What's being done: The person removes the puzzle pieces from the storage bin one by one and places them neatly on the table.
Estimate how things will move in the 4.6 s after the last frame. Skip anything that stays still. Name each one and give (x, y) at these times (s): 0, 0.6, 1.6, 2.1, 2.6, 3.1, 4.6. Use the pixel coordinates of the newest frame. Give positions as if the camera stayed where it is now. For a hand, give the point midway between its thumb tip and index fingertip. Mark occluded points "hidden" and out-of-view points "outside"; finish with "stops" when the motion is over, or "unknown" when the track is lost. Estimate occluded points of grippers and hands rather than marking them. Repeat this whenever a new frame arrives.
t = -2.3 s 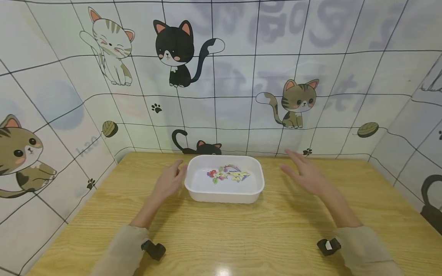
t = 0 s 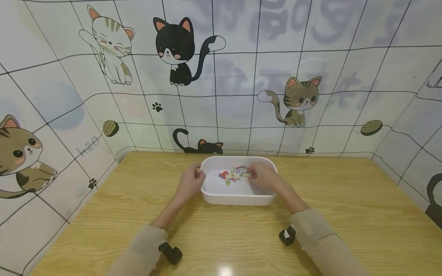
small pale yellow puzzle piece: hidden hidden (246, 173) (261, 163) (280, 158) (288, 165) (288, 172)
right hand: (252, 177) (252, 184) (251, 172) (267, 164) (286, 158) (295, 166) (296, 165)

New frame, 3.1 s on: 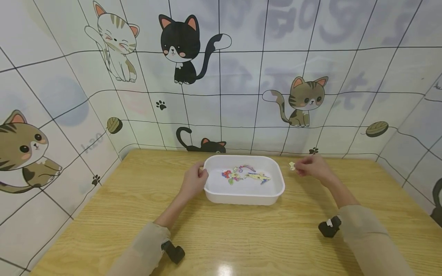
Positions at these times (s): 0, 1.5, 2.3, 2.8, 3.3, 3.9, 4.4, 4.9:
right hand: (298, 166) (300, 165) (282, 159) (264, 164) (258, 167) (256, 172) (256, 176) (256, 176)

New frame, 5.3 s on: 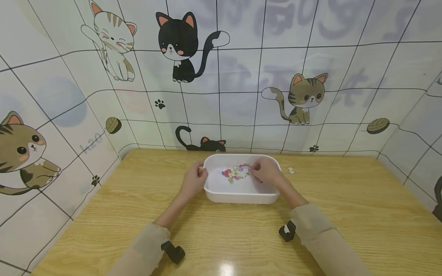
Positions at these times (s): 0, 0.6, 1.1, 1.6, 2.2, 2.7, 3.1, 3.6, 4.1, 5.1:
small purple puzzle piece: hidden (251, 163) (263, 157) (282, 152) (300, 162) (301, 170) stops
right hand: (255, 173) (255, 164) (266, 158) (285, 154) (303, 161) (307, 170) (307, 172) (309, 170) (308, 161) (272, 160)

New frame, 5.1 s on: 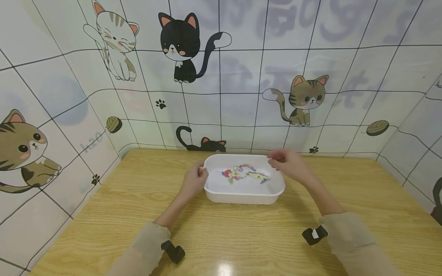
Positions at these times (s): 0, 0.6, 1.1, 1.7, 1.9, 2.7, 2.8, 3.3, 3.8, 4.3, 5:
large yellow and blue puzzle piece: (258, 176) (258, 176) (258, 176) (258, 182) (256, 182) (255, 169) (255, 167) (273, 160) (297, 162) (311, 171) (313, 176)
right hand: (272, 161) (257, 167) (255, 173) (255, 179) (254, 179) (259, 162) (262, 161) (279, 155) (301, 155) (316, 165) (321, 173)

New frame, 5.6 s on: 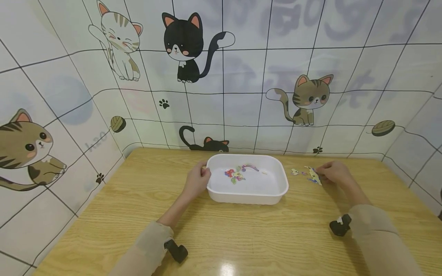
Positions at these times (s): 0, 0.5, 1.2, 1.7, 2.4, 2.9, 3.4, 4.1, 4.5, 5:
right hand: (323, 171) (323, 165) (300, 156) (278, 160) (264, 165) (265, 172) (259, 178) (257, 179) (257, 175) (256, 173)

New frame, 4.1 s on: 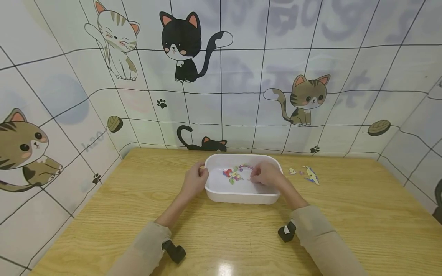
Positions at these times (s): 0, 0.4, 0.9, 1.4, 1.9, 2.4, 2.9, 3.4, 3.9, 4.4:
tiny pale puzzle piece: hidden hidden hidden (253, 168) (263, 164) (277, 161) (297, 162) (313, 167) (322, 175) (322, 177)
right hand: (255, 179) (255, 175) (254, 173) (258, 170) (267, 166) (281, 162) (301, 163) (317, 166) (327, 174) (328, 177)

